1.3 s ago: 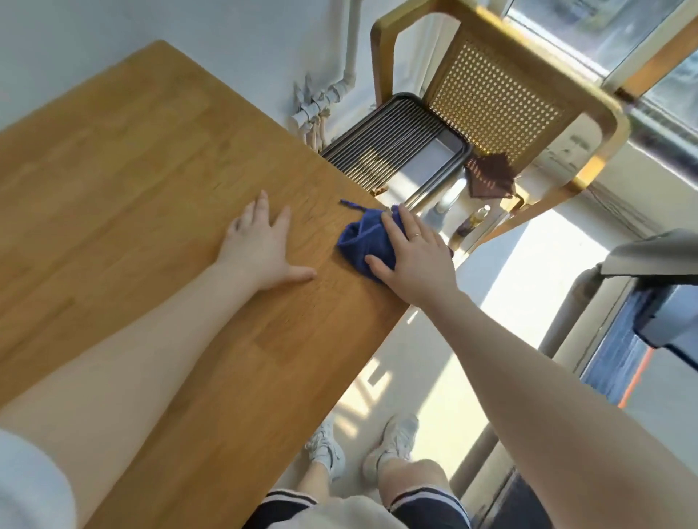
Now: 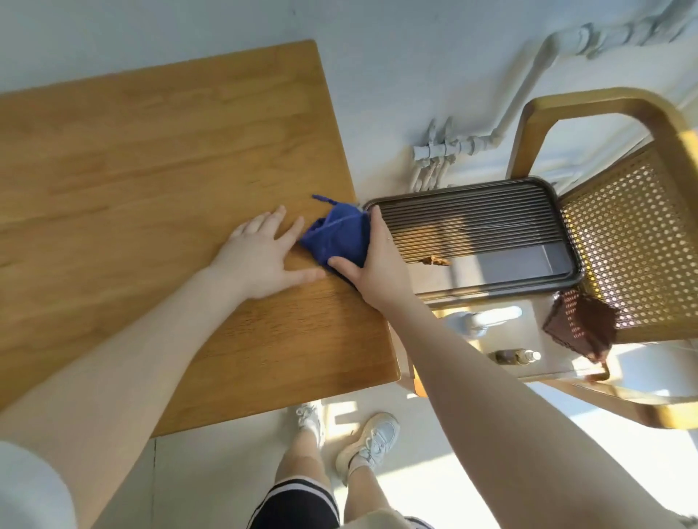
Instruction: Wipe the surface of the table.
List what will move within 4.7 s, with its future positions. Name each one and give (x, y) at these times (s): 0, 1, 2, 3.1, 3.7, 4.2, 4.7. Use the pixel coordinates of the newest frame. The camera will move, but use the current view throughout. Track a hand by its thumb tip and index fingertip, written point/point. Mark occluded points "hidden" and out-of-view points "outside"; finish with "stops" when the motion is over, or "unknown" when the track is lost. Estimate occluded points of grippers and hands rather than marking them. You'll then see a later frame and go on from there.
blue rag: (339, 236) (318, 154) (298, 78) (300, 60) (315, 106) (326, 157) (348, 252)
left hand: (326, 273)/(303, 211) (301, 236)/(300, 206) (272, 149)/(267, 77) (274, 149)/(268, 72) (275, 149)/(255, 75) (295, 178)/(295, 124) (315, 333)/(299, 240)
right hand: (329, 255)/(371, 205) (313, 164)/(337, 129) (293, 84)/(316, 56) (289, 68)/(309, 50) (309, 117)/(329, 97) (318, 168)/(341, 145) (338, 273)/(359, 233)

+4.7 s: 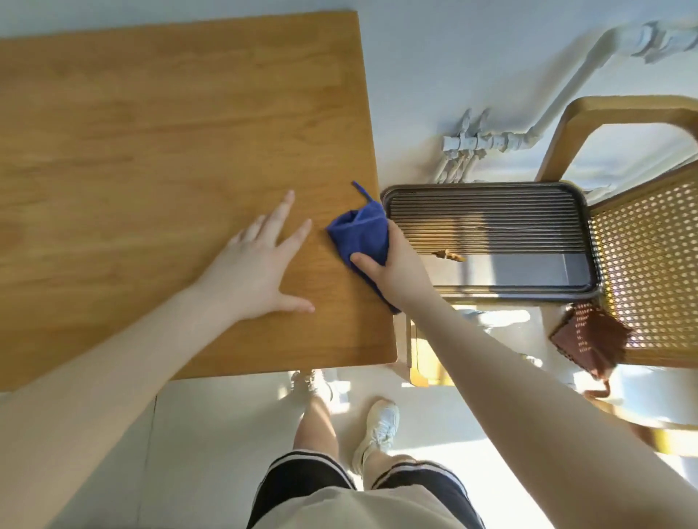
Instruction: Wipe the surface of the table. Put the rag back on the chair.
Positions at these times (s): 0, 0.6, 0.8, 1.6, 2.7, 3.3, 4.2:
blue rag: (362, 233) (315, 319) (310, 328) outside outside outside outside
left hand: (319, 308)/(315, 214) (290, 368)/(286, 270) (254, 380)/(245, 276) outside outside outside outside
right hand: (349, 253)/(375, 215) (312, 378)/(293, 323) (321, 375)/(288, 332) outside outside outside outside

